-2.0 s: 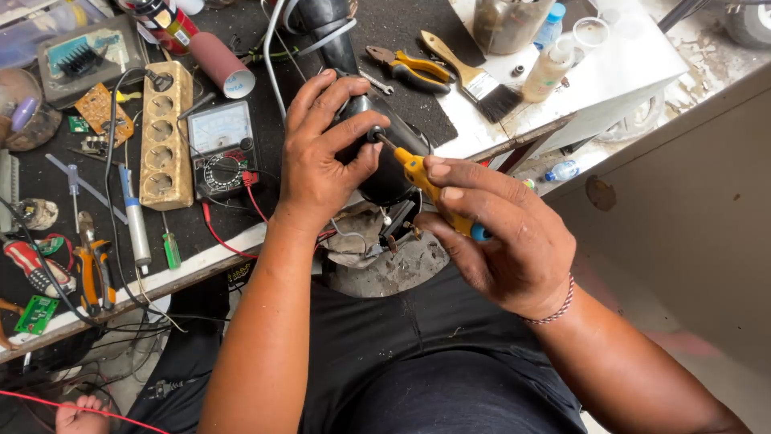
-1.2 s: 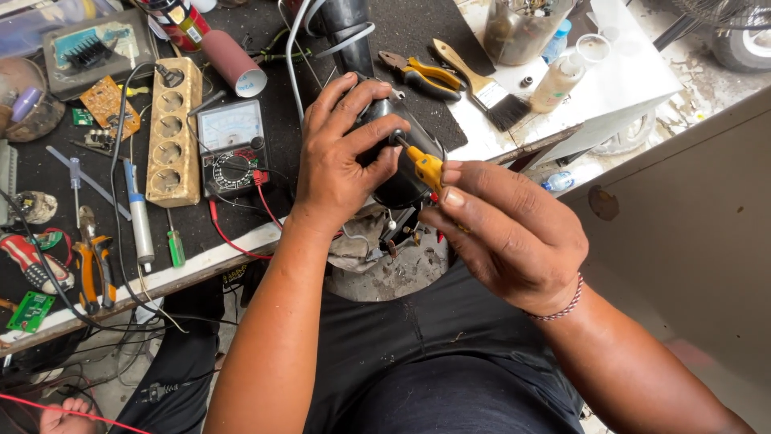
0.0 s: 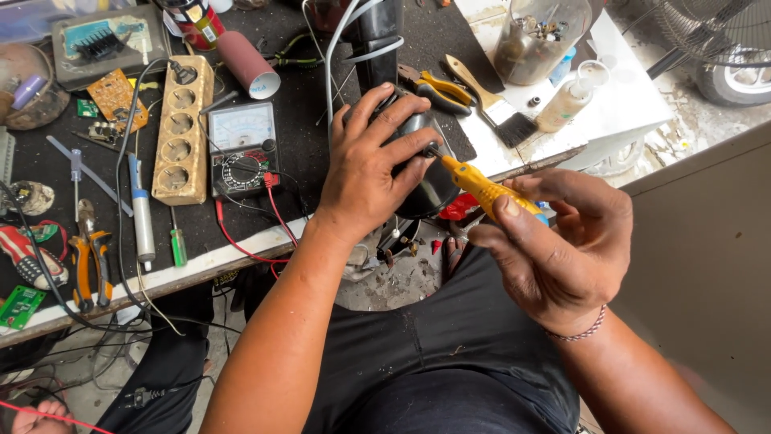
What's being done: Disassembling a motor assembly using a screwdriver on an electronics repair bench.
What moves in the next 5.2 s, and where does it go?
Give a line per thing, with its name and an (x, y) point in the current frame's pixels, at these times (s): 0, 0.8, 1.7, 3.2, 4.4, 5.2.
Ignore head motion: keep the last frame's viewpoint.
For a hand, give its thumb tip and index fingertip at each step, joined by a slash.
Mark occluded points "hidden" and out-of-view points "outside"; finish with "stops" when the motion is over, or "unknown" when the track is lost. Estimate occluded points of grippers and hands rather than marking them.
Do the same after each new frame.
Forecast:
yellow screwdriver with blue cap: (479, 188) (474, 182) (475, 186) (458, 186) (465, 201) (459, 191)
right hand: (482, 228)/(506, 203) (474, 260)/(504, 196) (498, 242)/(516, 211) (487, 253)/(479, 234) (449, 278)/(477, 235) (481, 241)/(484, 221)

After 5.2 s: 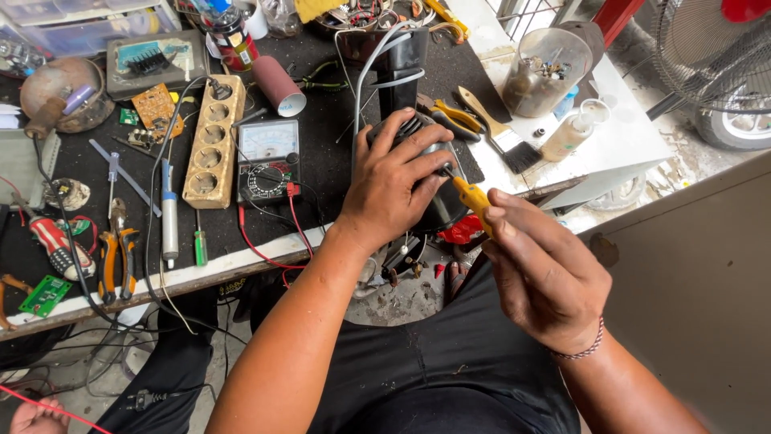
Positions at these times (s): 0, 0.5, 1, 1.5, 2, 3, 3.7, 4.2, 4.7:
yellow screwdriver with blue cap: (475, 200) (474, 202) (480, 208) (477, 207) (479, 206) (553, 202) (481, 179) (480, 183) (484, 189)
left hand: (440, 174)/(451, 162) (441, 174)/(453, 162) (441, 175)/(452, 163) (439, 174)/(452, 161) (439, 176)/(452, 162) (442, 175)/(452, 162) (430, 178)/(454, 136) (436, 190)/(454, 131) (442, 182)/(460, 154)
right hand: (493, 247)/(497, 226) (499, 260)/(487, 244) (494, 251)/(494, 247) (499, 262)/(483, 249) (497, 255)/(487, 243) (588, 242)/(648, 228) (432, 176)/(464, 163) (439, 180)/(458, 176) (442, 182)/(463, 178)

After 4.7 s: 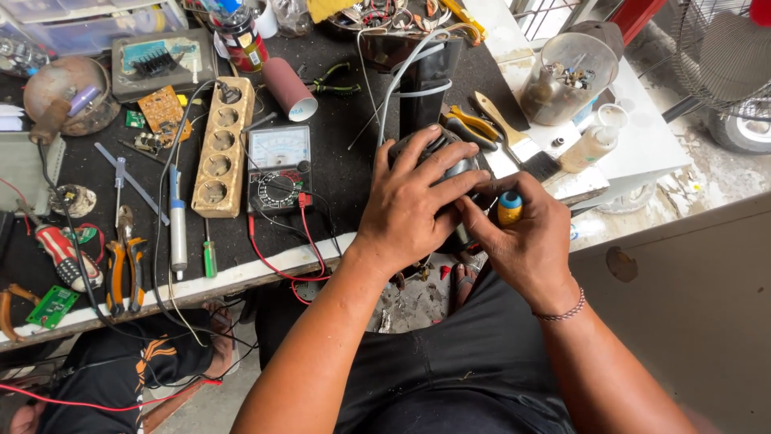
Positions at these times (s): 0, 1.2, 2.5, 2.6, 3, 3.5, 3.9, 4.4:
yellow screwdriver with blue cap: (508, 210) (572, 235) (500, 234) (502, 232) (505, 240) (516, 242) (522, 250) (510, 238)
left hand: (465, 203)/(485, 175) (452, 191)/(460, 176) stops
right hand: (464, 202)/(486, 198) (593, 268)/(654, 255) (492, 276)/(527, 270) (496, 276)/(538, 281) (490, 286)/(524, 276) (515, 286)/(559, 277) (518, 304)/(577, 293) (501, 281)/(547, 260)

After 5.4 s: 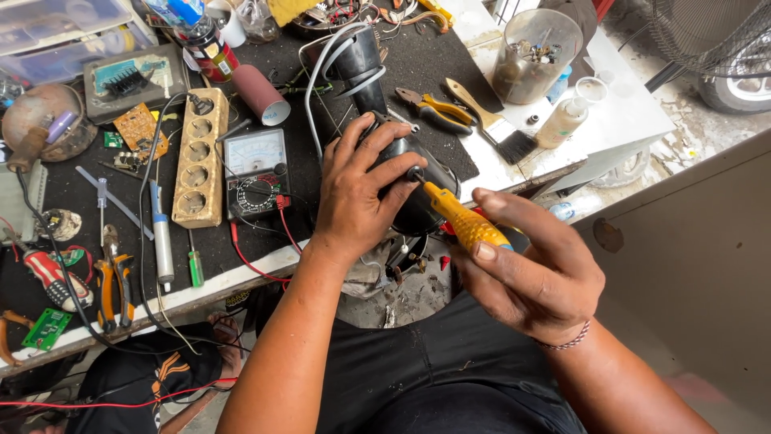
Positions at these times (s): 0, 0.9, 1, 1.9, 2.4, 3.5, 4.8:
yellow screwdriver with blue cap: (457, 215) (450, 208) (456, 214) (449, 216) (449, 213) (466, 208) (503, 198)
black fan motor assembly with stand: (371, 105) (370, 107) (368, 106) (361, 106) (360, 107) stops
right hand: (471, 265)/(482, 253) (487, 265)/(473, 229) (477, 275)/(479, 224) (458, 259)/(461, 251) (486, 266)/(471, 224) (490, 231)/(500, 202) (544, 218)/(568, 187)

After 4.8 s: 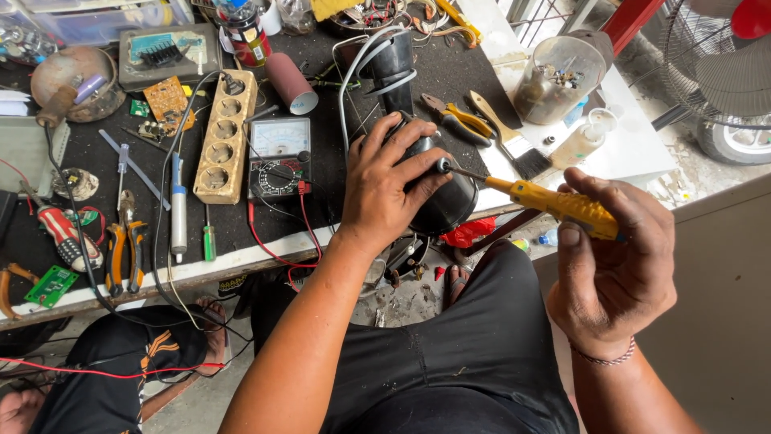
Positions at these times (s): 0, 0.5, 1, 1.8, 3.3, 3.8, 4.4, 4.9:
yellow screwdriver with blue cap: (542, 200) (530, 177) (520, 168) (473, 173) hidden (397, 40) (438, 86) (438, 86)
black fan motor assembly with stand: (399, 105) (395, 104) (397, 105) (397, 93) (382, 84) (380, 80) (384, 89) (392, 108)
small black knob: (442, 165) (436, 164) (438, 165) hidden hidden hidden (453, 69) (453, 69)
left hand: (448, 173)/(445, 158) (441, 170)/(438, 158) (444, 173)/(443, 157) (443, 167)/(449, 150) (422, 173)/(417, 149) (422, 165)/(422, 146) (428, 174)/(425, 151) (431, 186)/(385, 102)
right hand: (579, 222)/(609, 195) (582, 183)/(597, 155) (566, 180)/(559, 156) (427, 167)/(429, 154) (404, 78)/(402, 77) (402, 67)/(405, 76) (477, 38)/(484, 50) (464, 196)/(452, 182)

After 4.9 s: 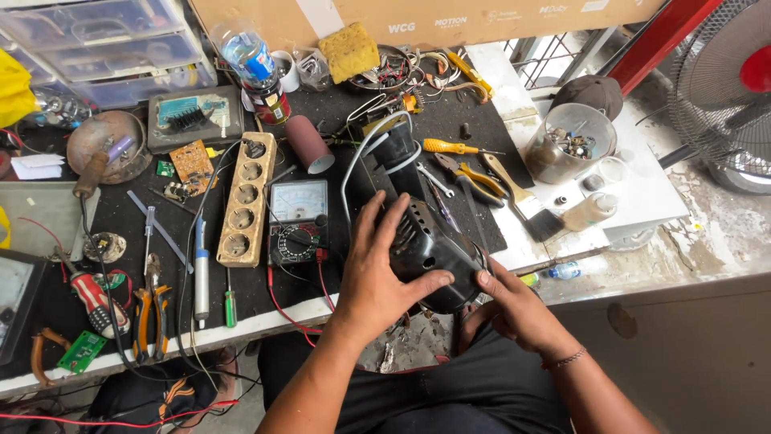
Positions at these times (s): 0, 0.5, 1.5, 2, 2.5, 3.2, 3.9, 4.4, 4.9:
black fan motor assembly with stand: (410, 189) (398, 195) (419, 206) (419, 206) (433, 198) (436, 192) (449, 245) (449, 298) (472, 352)
left hand: (448, 275)/(405, 197) (419, 268)/(379, 199) (432, 299)/(399, 243) (484, 327)/(437, 216) (488, 319)/(469, 206) (502, 319)/(487, 223) (556, 353)/(543, 263) (545, 361)/(574, 293) (547, 413)/(485, 255)
right hand: (478, 272)/(465, 249) (464, 285)/(458, 261) (478, 311)/(498, 232) (487, 275)/(504, 208) (519, 259)/(523, 215) (509, 319)/(513, 236) (540, 338)/(532, 240) (540, 313)/(522, 244) (554, 311)/(514, 226)

